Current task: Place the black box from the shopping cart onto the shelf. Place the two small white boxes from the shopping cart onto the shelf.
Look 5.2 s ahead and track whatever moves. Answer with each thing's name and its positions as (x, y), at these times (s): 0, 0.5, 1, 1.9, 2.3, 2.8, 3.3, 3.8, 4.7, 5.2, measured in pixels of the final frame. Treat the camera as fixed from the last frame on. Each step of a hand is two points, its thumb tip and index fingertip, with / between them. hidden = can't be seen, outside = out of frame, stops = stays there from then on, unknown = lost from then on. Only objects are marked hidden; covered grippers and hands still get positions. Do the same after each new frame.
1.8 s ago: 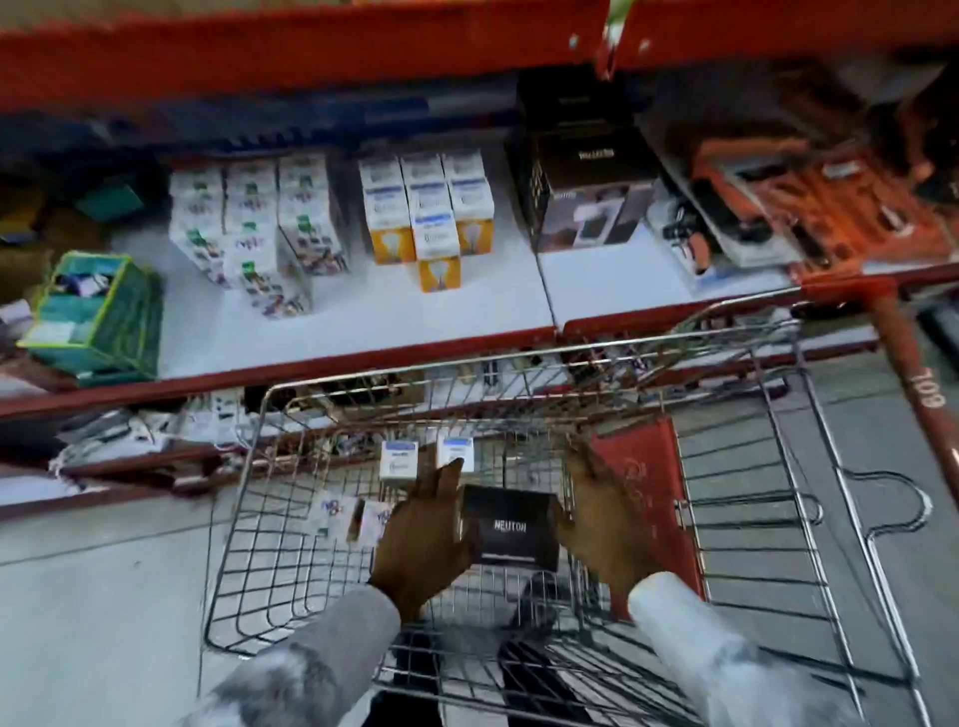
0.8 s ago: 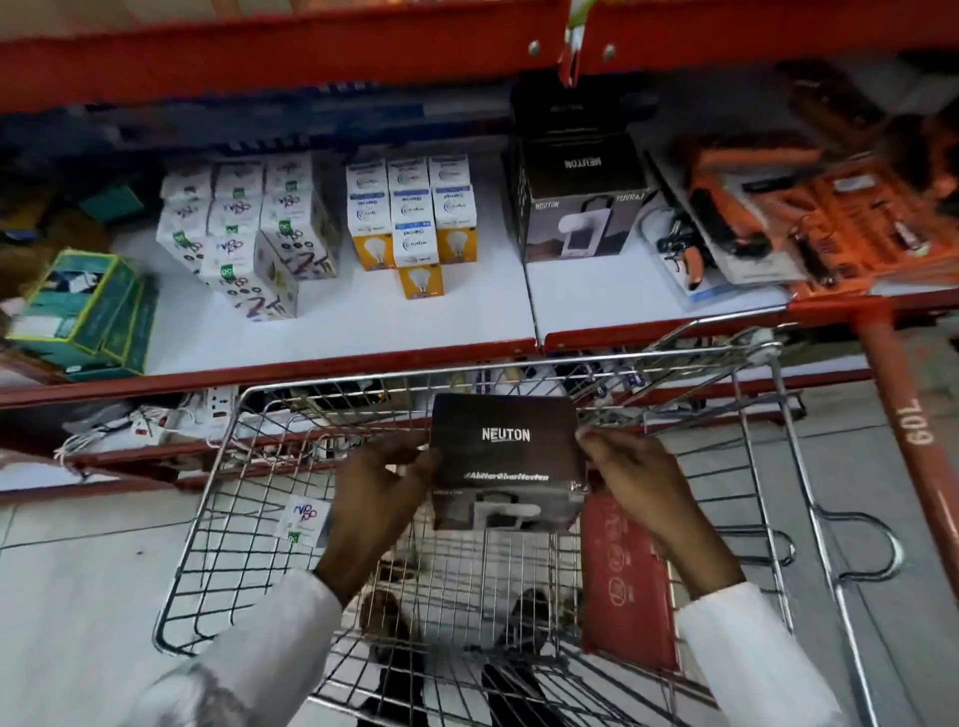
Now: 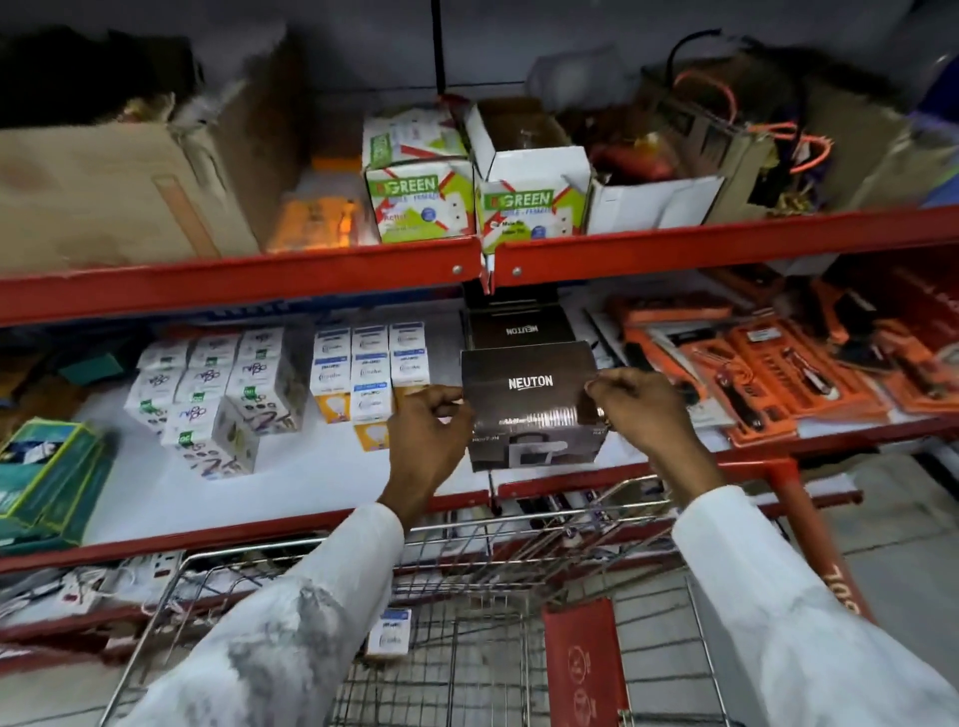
black Neuton box: (532, 402) (543, 411) (554, 412) stops
white, blue and orange bulb box: hidden hidden hidden (331, 638) (310, 634) (260, 508) (319, 428) (332, 418) (319, 421) (319, 421)
white, blue and orange bulb box: (390, 634) hidden hidden (375, 631) (363, 628) (369, 502) (409, 421) (409, 413) (422, 411) (422, 411)
left hand: (468, 404)/(468, 395) (501, 424)/(492, 404) (397, 577)/(403, 518) (304, 652)/(346, 602) (299, 667)/(320, 601) (253, 549)/(261, 469) (310, 454)/(315, 401) (327, 442)/(330, 395) (241, 592)/(263, 537) outside/(258, 658)
right hand: (590, 381)/(582, 380) (589, 397)/(583, 399) (467, 546)/(489, 476) (389, 665)/(381, 607) (369, 668)/(368, 603) (372, 542)/(374, 467) (427, 432)/(414, 399) (421, 422)/(407, 386) (354, 550)/(350, 498) outside/(285, 668)

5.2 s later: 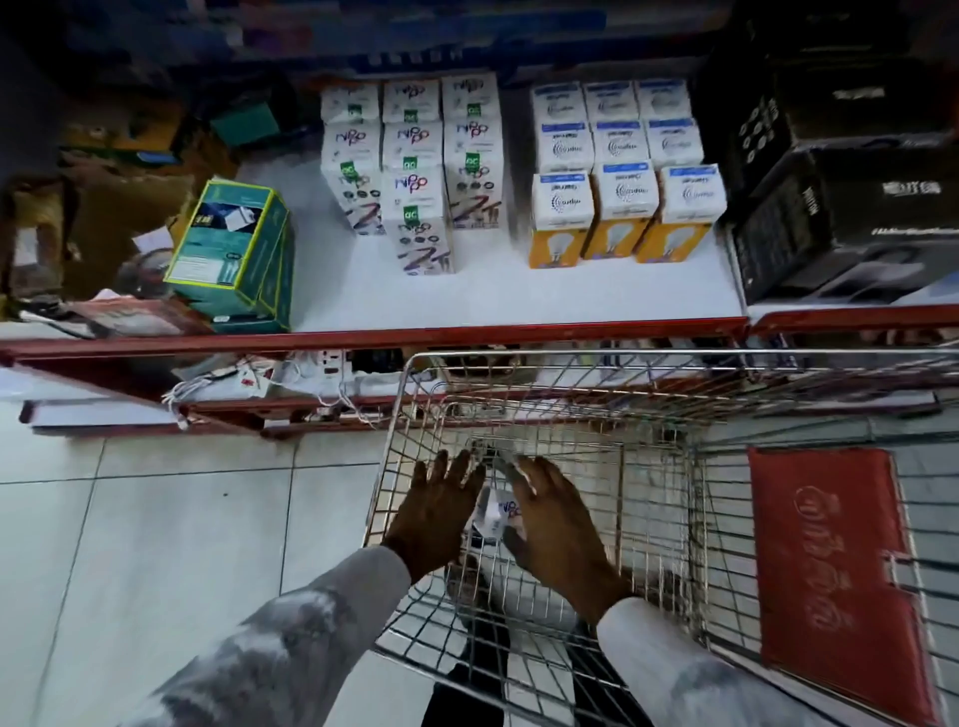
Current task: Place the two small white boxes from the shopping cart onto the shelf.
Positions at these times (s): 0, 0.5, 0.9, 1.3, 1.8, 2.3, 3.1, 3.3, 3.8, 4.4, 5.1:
small white Nippo box: (470, 504) (477, 515) (461, 447) (328, 263) (342, 221) (348, 217) (336, 218) (336, 216) (348, 211) (352, 210) (340, 204)
small white Nippo box: (502, 514) (511, 521) (540, 439) (483, 263) (477, 223) (475, 218) (477, 217) (475, 216) (475, 209) (473, 207) (467, 196)
left hand: (452, 528)/(478, 456) (448, 518)/(478, 462) (442, 491)/(458, 390) (329, 318)/(319, 194) (341, 265)/(349, 189) (334, 250)/(351, 184) (354, 263)/(319, 191) (349, 255)/(318, 189) (363, 246)/(327, 182) (365, 245)/(332, 180) (333, 214)/(291, 158)
right hand: (507, 531)/(512, 468) (518, 552)/(521, 494) (538, 506)/(540, 395) (468, 320)/(479, 203) (476, 259)/(476, 178) (482, 242)/(467, 166) (484, 251)/(476, 184) (479, 246)/(474, 180) (473, 241)/(475, 181) (472, 236)/(473, 178) (471, 224)/(482, 145)

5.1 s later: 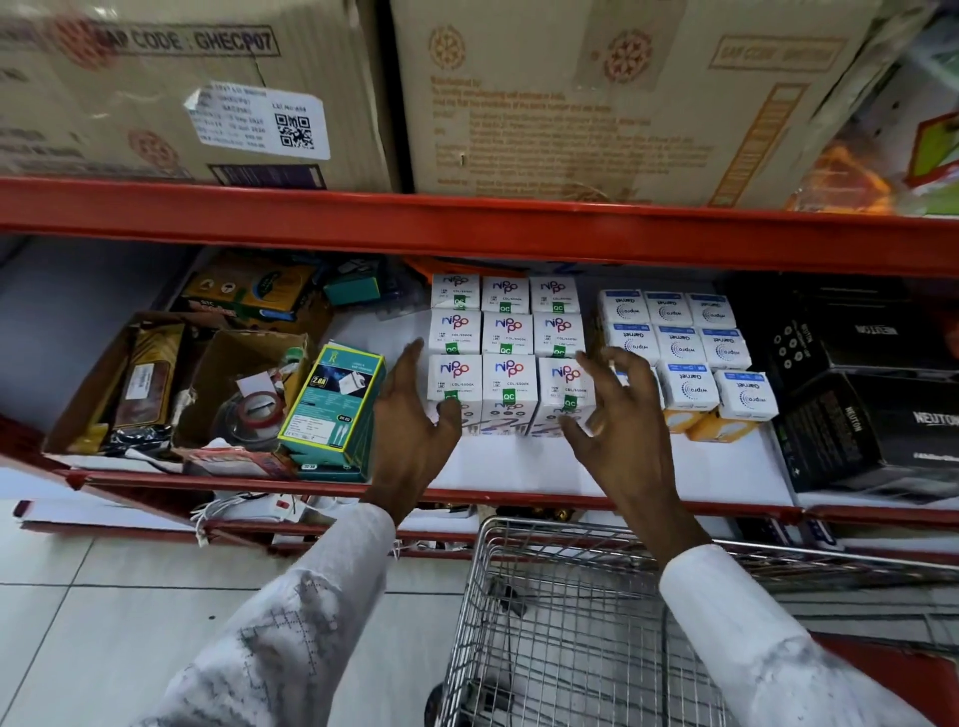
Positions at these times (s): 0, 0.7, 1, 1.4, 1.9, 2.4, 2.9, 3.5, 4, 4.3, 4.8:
left hand: (448, 398)/(415, 345) (444, 326)/(435, 340) (445, 327)/(442, 348) (442, 326)/(443, 347) (443, 325)/(430, 339) (459, 396)/(436, 394) (460, 392)/(445, 389) (464, 390)/(448, 386) (464, 391)/(447, 387) (463, 391)/(447, 386) (459, 390)/(439, 384)
right hand: (567, 417)/(585, 357) (571, 332)/(581, 343) (568, 333)/(574, 335) (571, 333)/(574, 331) (571, 337)/(578, 338) (564, 427)/(591, 352) (573, 420)/(580, 355) (566, 413)/(580, 355) (573, 422)/(577, 358) (567, 421)/(579, 360) (579, 410)/(582, 348)

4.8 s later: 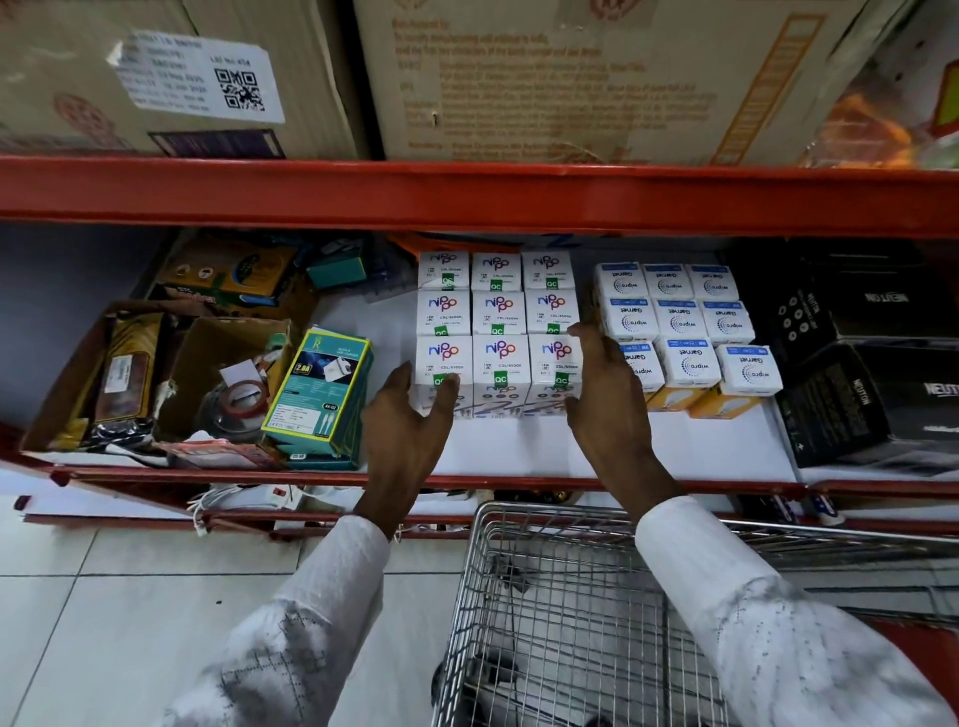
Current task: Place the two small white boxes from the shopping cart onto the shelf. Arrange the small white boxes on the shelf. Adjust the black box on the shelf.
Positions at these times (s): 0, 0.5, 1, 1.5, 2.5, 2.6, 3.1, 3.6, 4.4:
black Neuton box: (884, 406) (884, 406) (884, 406) (884, 406) (884, 406) (884, 406) (884, 406) (884, 406) (837, 395)
white, blue and orange bulb box: (643, 370) (643, 370) (666, 373) (651, 376) (644, 372) (643, 372) (656, 372) stops
left hand: (449, 374)/(428, 369) (628, 404)/(609, 378) (673, 394)/(654, 342) (656, 385)/(638, 356) (659, 373)/(639, 354) (659, 373)/(640, 353) (681, 378)/(662, 349) (894, 415)/(869, 369) (942, 429)/(889, 365)
right hand: (575, 391)/(577, 326) (713, 417)/(714, 353) (730, 406)/(745, 335) (752, 411)/(749, 348) (753, 404)/(745, 351) (750, 403)/(745, 351) (762, 409)/(753, 343) (948, 409)/(954, 353) outside

